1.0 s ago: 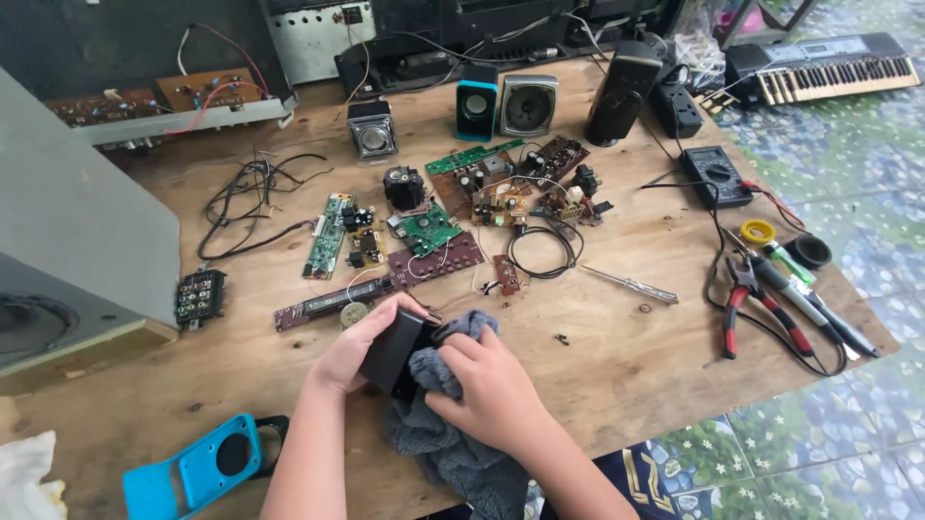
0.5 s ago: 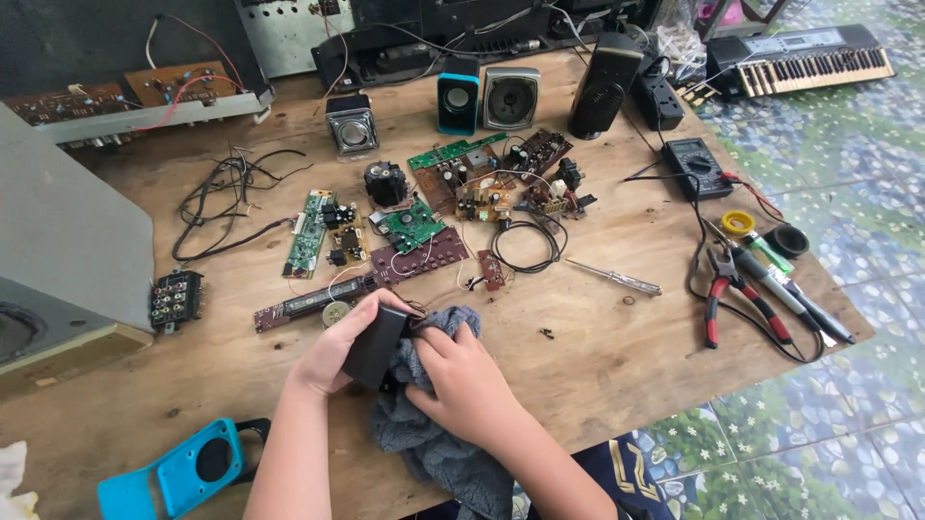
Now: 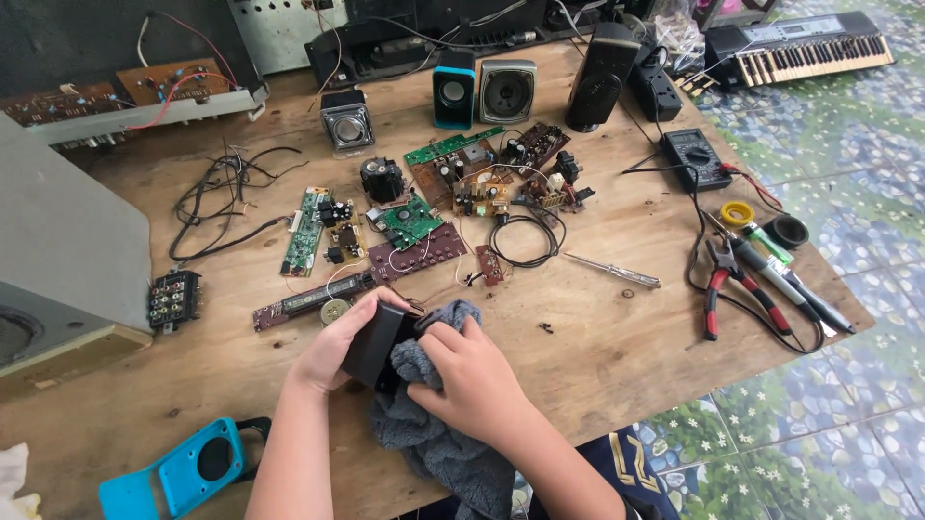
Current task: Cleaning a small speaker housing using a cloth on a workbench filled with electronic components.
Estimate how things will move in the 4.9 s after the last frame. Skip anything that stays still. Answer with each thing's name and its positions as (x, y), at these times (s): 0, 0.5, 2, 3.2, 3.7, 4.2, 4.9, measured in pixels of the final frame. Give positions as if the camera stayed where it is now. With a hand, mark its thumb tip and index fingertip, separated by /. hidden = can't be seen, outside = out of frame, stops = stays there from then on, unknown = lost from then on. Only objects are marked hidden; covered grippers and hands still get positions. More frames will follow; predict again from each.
gray fluffy cloth: (434, 419) (435, 420) (439, 420) (415, 403) (415, 403) (395, 400) (410, 415)

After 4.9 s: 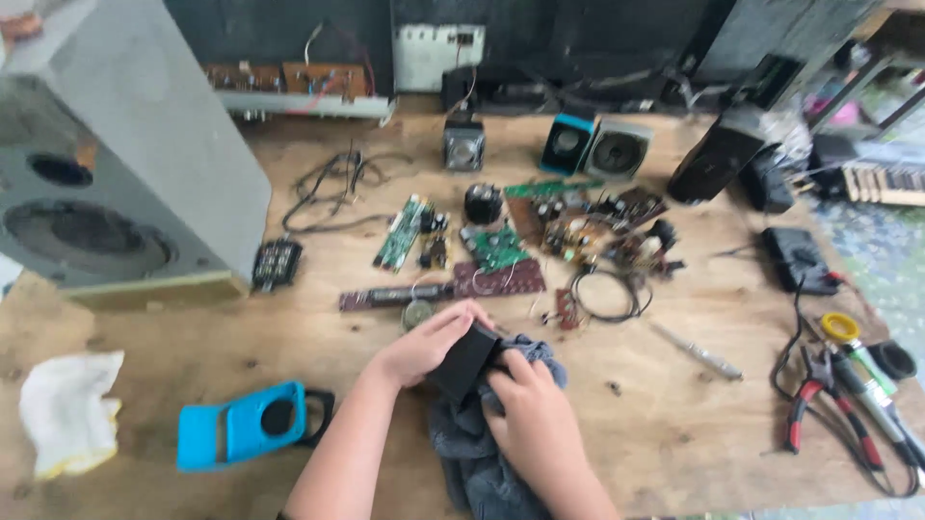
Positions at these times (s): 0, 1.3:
right hand: (491, 403)/(491, 385) (463, 399)/(462, 379)

